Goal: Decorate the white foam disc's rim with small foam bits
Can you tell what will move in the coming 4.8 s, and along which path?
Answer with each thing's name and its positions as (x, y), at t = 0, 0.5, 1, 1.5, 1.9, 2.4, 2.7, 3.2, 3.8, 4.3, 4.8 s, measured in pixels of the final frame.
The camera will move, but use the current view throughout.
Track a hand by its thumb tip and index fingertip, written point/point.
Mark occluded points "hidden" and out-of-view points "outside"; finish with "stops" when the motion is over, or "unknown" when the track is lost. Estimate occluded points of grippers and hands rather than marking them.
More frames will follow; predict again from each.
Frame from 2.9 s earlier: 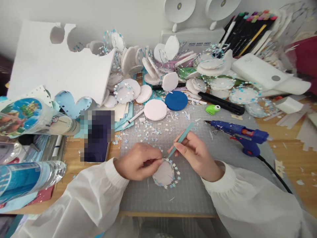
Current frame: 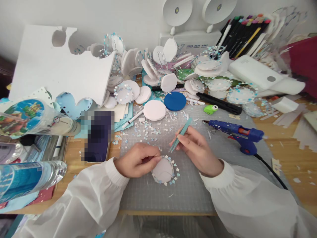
teal tweezers: (181, 135) (213, 124) (181, 140) (186, 135) (185, 141) (193, 148) (189, 147) (187, 148) (188, 146) stops
small white foam bit: hidden hidden hidden hidden (159, 144) (158, 147) (160, 151) (160, 155) (161, 152) stops
left hand: (159, 159)/(152, 166) (161, 164)/(154, 170) (162, 166)/(150, 169) (156, 144)/(157, 142) (160, 149)/(160, 147) (158, 149)/(158, 152) (161, 156)/(160, 159) (163, 158)/(159, 160) (159, 153)/(158, 155) (159, 152)/(160, 151) (161, 152)/(160, 154)
right hand: (178, 136)/(177, 137) (200, 124)/(208, 120) (171, 139)/(171, 141) (176, 135)/(182, 136) (176, 143)/(181, 142) (180, 150)/(187, 148) (180, 149)/(187, 148) (179, 151)/(186, 149) (181, 147)/(187, 148) (181, 146)/(187, 146) (180, 145)/(187, 145)

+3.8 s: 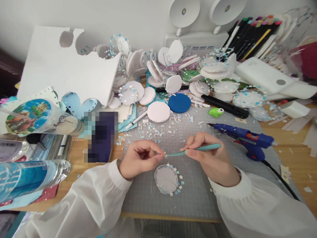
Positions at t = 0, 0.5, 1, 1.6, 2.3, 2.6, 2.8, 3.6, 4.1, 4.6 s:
teal tweezers: (194, 150) (194, 149) (193, 148) (201, 164) (158, 170) (148, 170) (149, 172) (152, 176) stops
blue hot glue gun: (248, 138) (248, 138) (248, 138) (248, 138) (248, 138) (248, 138) (247, 139) (205, 136) (205, 139) (205, 140)
left hand: (164, 156)/(163, 158) (164, 154)/(164, 154) (166, 155)/(165, 157) (161, 147)/(165, 162) (154, 145)/(149, 160) (156, 151)/(152, 162) (159, 155)/(152, 165) (163, 164)/(147, 167) stops
right hand: (187, 151)/(193, 152) (187, 150)/(193, 150) (186, 148)/(193, 149) (185, 157)/(184, 165) (189, 172)/(174, 168) (249, 151)/(268, 138) (232, 147)/(243, 144) (198, 144)/(207, 148) (198, 145)/(205, 152) (198, 145)/(206, 151)

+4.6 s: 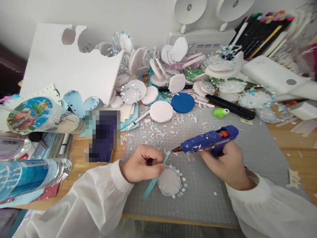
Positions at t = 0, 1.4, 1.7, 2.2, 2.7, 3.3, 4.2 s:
teal tweezers: (156, 178) (189, 206) (206, 190) (204, 146) (199, 145) (197, 147) (189, 145)
blue hot glue gun: (209, 141) (262, 147) stops
small white foam bit: (169, 153) hidden hidden (176, 164) (177, 164) (175, 164) (175, 164)
left hand: (166, 167)/(148, 168) (177, 164)/(151, 194) (174, 161)/(164, 185) (171, 174)/(161, 180) (171, 165)/(160, 170) stops
right hand: (202, 146)/(210, 153) (194, 195)/(188, 197) (196, 185)/(185, 187) (198, 148)/(196, 148) (197, 147)/(194, 149) (193, 149)/(190, 150) (189, 143)/(186, 147)

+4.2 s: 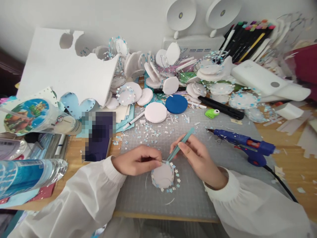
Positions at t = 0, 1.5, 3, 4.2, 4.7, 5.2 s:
teal tweezers: (180, 144) (202, 133) (180, 141) (187, 143) (186, 144) (190, 140)
white foam disc with decorated wire rim: (163, 175) (165, 179) (166, 183) stops
small white foam bit: hidden hidden hidden (158, 140) (158, 143) (164, 139)
left hand: (163, 164)/(153, 170) (162, 169)/(154, 176) (138, 128)/(143, 146) (159, 147)/(158, 142) (157, 146)/(157, 147) (156, 144)/(157, 146)
right hand: (180, 142)/(177, 146) (193, 132)/(199, 132) (173, 141)/(175, 141) (182, 142)/(189, 145) (181, 144)/(187, 145) (188, 139)/(195, 143)

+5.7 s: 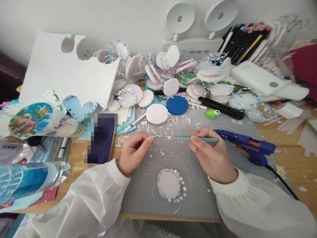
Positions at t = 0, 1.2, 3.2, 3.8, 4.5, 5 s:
teal tweezers: (195, 139) (190, 149) (144, 170) (147, 172) (148, 172) (150, 172)
blue hot glue gun: (249, 145) (249, 145) hidden (202, 141) (202, 141) (238, 132)
small white foam bit: (169, 138) (162, 149) hidden (161, 147) (163, 148) (161, 146)
left hand: (154, 139)/(153, 144) (161, 152)/(161, 153) (157, 150)/(152, 162) (161, 154)/(154, 166) (163, 156)/(155, 168) (161, 155)/(157, 168)
right hand: (193, 137)/(199, 141) (185, 148)/(191, 150) unknown

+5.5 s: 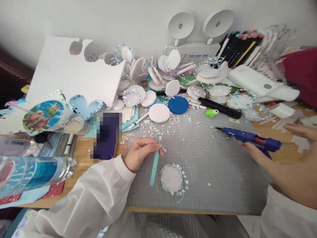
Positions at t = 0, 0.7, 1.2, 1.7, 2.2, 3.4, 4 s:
teal tweezers: (155, 165) (174, 169) (196, 138) (192, 142) (191, 142) (186, 144) (184, 144)
white foam disc with decorated wire rim: (172, 178) (172, 178) (172, 178) (169, 172) stops
small white foam bit: hidden hidden (176, 153) (174, 159) (173, 159) (173, 161) (173, 162)
left hand: (162, 145)/(162, 157) (158, 137)/(149, 152) (165, 172)/(158, 176) (168, 163)/(158, 168) stops
right hand: (251, 146)/(273, 129) (164, 151)/(159, 152) (190, 141)/(190, 142) (185, 147)/(184, 147) (184, 147)/(184, 147) (180, 146)/(181, 148) (178, 146)/(180, 148)

